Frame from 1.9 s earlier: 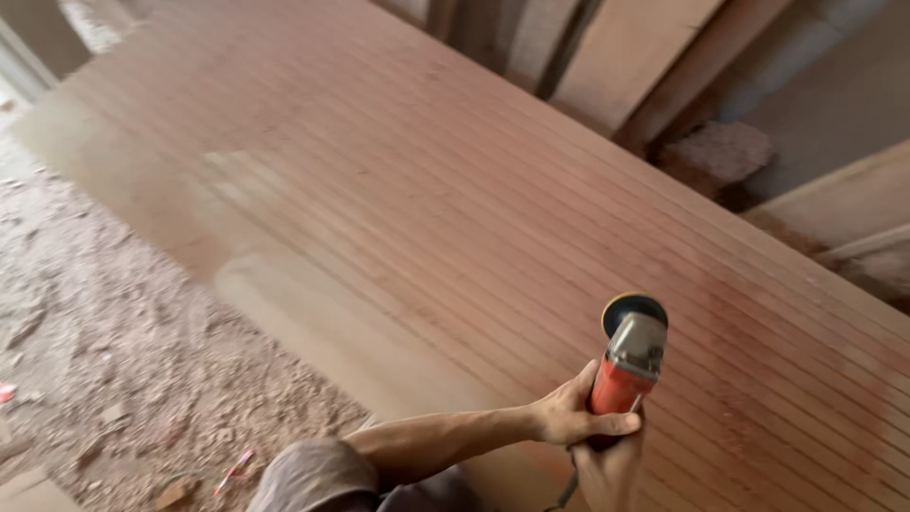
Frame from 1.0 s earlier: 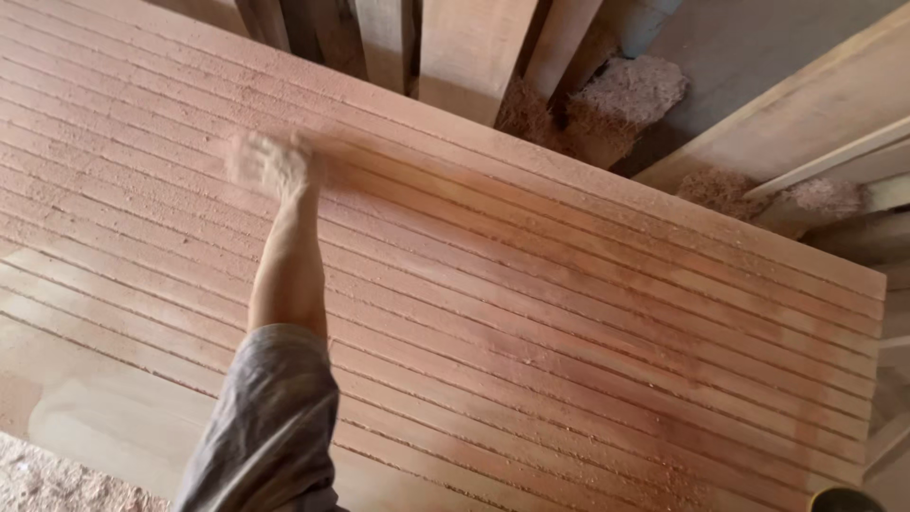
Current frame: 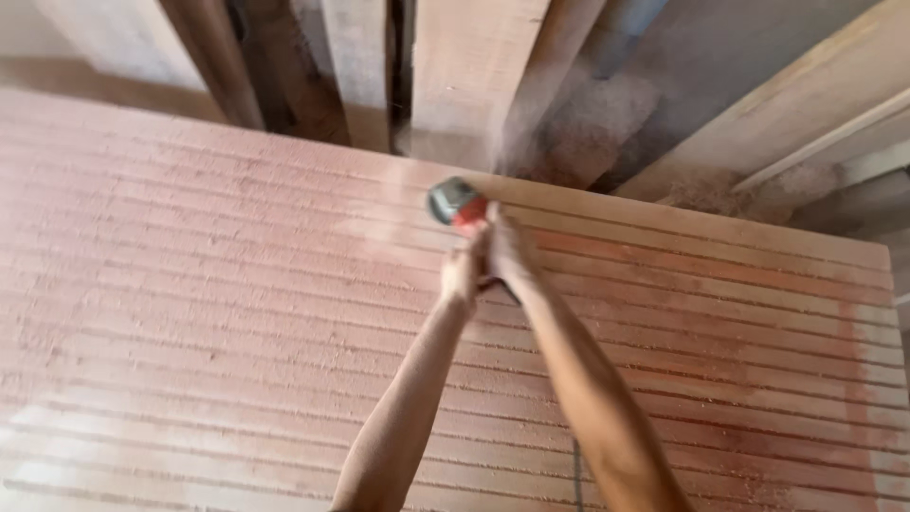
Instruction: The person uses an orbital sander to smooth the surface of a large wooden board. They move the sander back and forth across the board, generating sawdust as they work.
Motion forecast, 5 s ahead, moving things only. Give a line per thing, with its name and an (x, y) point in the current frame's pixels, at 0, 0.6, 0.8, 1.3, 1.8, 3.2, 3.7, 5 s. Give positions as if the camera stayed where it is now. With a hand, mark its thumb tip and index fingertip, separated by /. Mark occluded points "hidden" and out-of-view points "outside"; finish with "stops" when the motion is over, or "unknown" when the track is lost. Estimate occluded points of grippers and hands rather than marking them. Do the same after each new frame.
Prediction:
orange corded disc sander: (468, 215) (668, 224) (648, 216) (450, 170) (555, 188) (725, 238) (496, 204) (888, 318)
left hand: (479, 227)/(482, 245) (683, 222)/(655, 251) (668, 217)/(641, 240) (453, 175)/(466, 197) (567, 189)/(570, 209) (749, 243)/(717, 261) (500, 211)/(509, 226) outside/(872, 340)
right hand: (495, 204)/(477, 226) (668, 221)/(672, 226) (650, 229)/(658, 237) (462, 173)/(475, 175) (572, 187)/(578, 194) (735, 246)/(749, 243) (519, 207)/(526, 212) (887, 326)/(893, 328)

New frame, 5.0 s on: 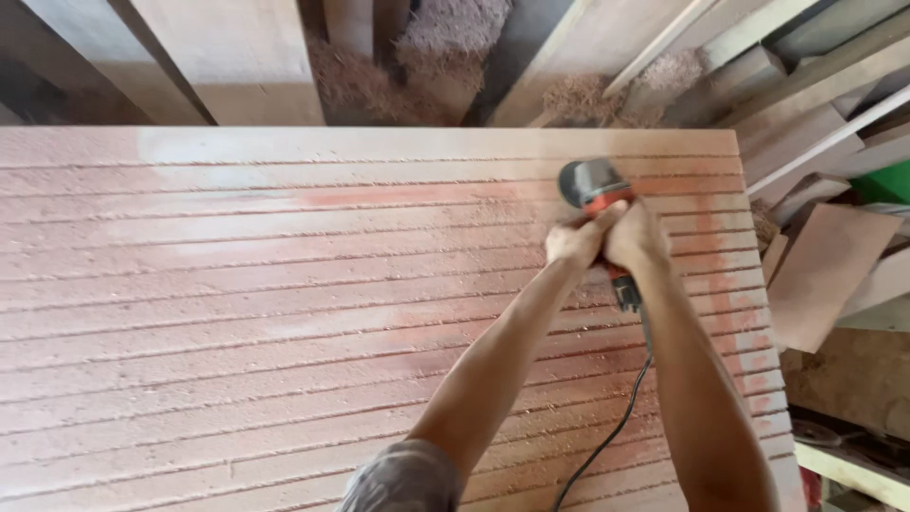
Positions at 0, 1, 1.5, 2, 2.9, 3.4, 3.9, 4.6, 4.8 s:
orange corded disc sander: (604, 201) (218, 209) (482, 199) (642, 221) (300, 233) (255, 244) (513, 239) (618, 260) (526, 254)
left hand: (620, 208)/(601, 223) (222, 219)/(260, 236) (491, 209)/(485, 222) (656, 229)/(631, 247) (300, 252)/(324, 257) (259, 263)/(291, 257) (523, 256)/(515, 261) (631, 273)/(612, 283) (538, 268)/(529, 274)
right hand: (602, 209)/(612, 208) (225, 210)/(251, 212) (485, 205)/(502, 202) (633, 231)/(654, 230) (304, 238)/(319, 241) (264, 250)/(292, 242) (519, 246)/(535, 244) (615, 273)/(638, 265) (523, 268)/(552, 256)

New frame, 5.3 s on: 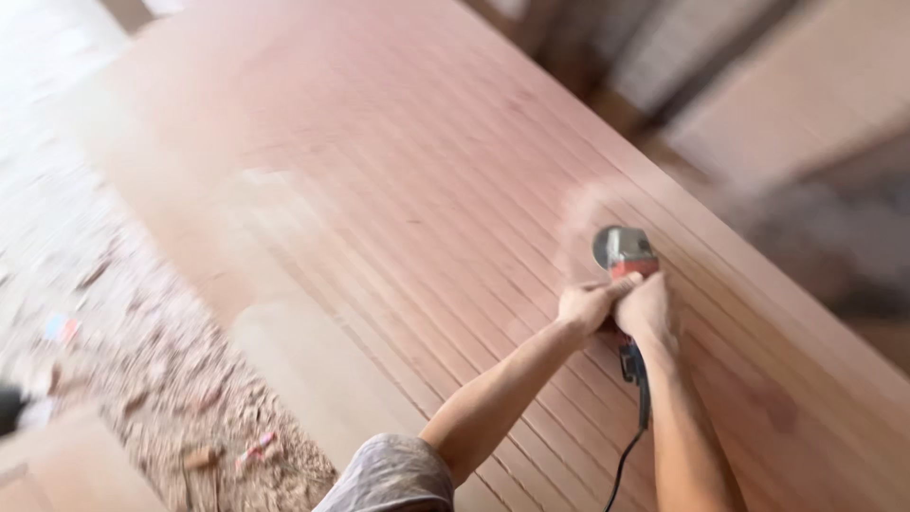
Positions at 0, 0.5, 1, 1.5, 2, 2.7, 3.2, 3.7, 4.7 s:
orange corded disc sander: (631, 266) (648, 295) (873, 487) outside (764, 387) (672, 329) outside outside (676, 365)
left hand: (637, 281)/(626, 293) (651, 311)/(638, 321) (884, 505)/(842, 500) outside (771, 409)/(746, 410) (665, 343)/(667, 359) outside outside (665, 376)/(652, 393)
right hand: (617, 282)/(635, 284) (643, 307)/(653, 312) (867, 503)/outside outside (758, 398)/(775, 413) (678, 342)/(680, 352) outside outside (687, 373)/(676, 370)

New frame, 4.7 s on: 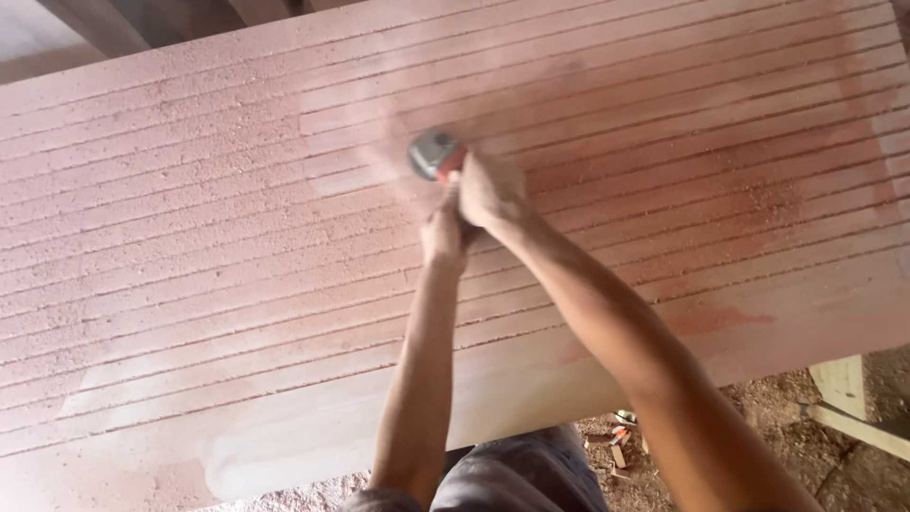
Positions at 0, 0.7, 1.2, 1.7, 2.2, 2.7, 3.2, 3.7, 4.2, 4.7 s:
orange corded disc sander: (448, 162) (506, 185) (644, 156) (741, 131) (690, 150) (535, 214) (419, 251) (680, 215) (801, 187) (736, 203)
left hand: (452, 180)/(471, 189) (509, 197)/(523, 199) (651, 166)/(648, 175) (757, 143)/(730, 167) (705, 166)/(690, 180) (540, 230)/(552, 236) (425, 266)/(448, 255) (687, 228)/(686, 234) (826, 201)/(800, 218) (756, 220)/(741, 228)
right hand: (452, 164)/(451, 166) (511, 192)/(529, 184) (651, 167)/(670, 159) (750, 152)/(775, 137) (691, 167)/(721, 155) (537, 231)/(561, 219) (434, 257)/(450, 247) (688, 231)/(710, 217) (806, 205)/(836, 188) (744, 219)/(767, 201)

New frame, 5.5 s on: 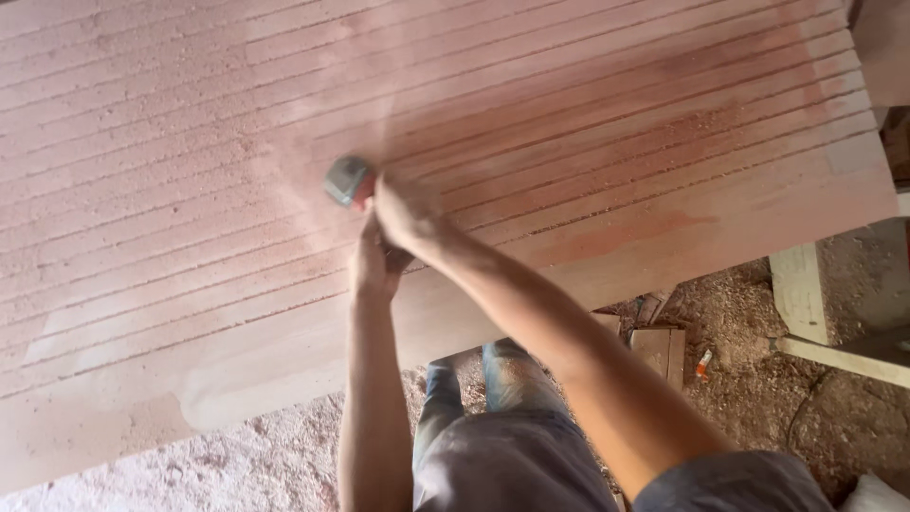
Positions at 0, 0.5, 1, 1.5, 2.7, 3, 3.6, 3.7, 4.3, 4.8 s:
orange corded disc sander: (361, 191) (515, 172) (717, 127) (713, 136) (425, 253) (555, 233) (732, 193) (747, 192) (610, 209) (477, 236)
left hand: (370, 207)/(400, 203) (520, 186)/(534, 194) (737, 139)/(714, 155) (731, 147)/(707, 163) (428, 265)/(453, 269) (561, 247)/(564, 248) (749, 206)/(719, 218) (765, 203)/(733, 218) (623, 224)/(618, 230) (481, 254)/(496, 253)
right hand: (371, 188)/(370, 192) (530, 173)/(532, 176) (748, 124)/(731, 130) (738, 133)/(721, 140) (434, 253)/(448, 250) (566, 236)/(581, 231) (757, 192)/(743, 197) (756, 198)/(760, 199) (612, 222)/(639, 209) (494, 238)/(499, 240)

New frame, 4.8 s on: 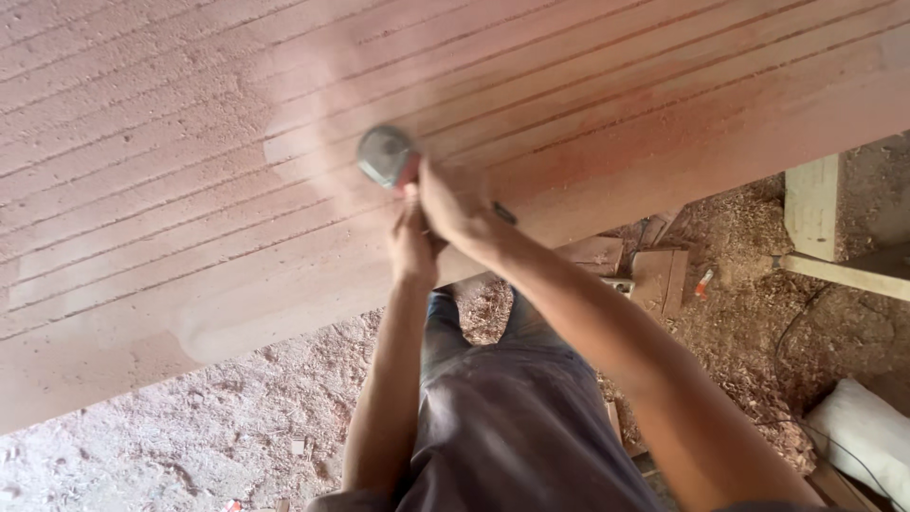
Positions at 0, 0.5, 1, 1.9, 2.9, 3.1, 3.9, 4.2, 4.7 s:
orange corded disc sander: (402, 171) (507, 175) (655, 155) (637, 164) (415, 234) (498, 223) (790, 162) (739, 164) (560, 200)
left hand: (406, 191)/(431, 191) (513, 197)/(523, 196) (667, 170)/(661, 181) (646, 180)/(641, 184) (419, 248)/(447, 246) (498, 239)/(517, 243) (818, 172)/(776, 188) (763, 178)/(729, 184) (570, 215)/(572, 219)
right hand: (419, 172)/(428, 175) (517, 185)/(539, 172) (654, 172)/(685, 158) (637, 180)/(664, 165) (428, 239)/(446, 229) (511, 229)/(528, 221) (793, 173)/(803, 172) (759, 165)/(747, 162) (564, 214)/(584, 199)

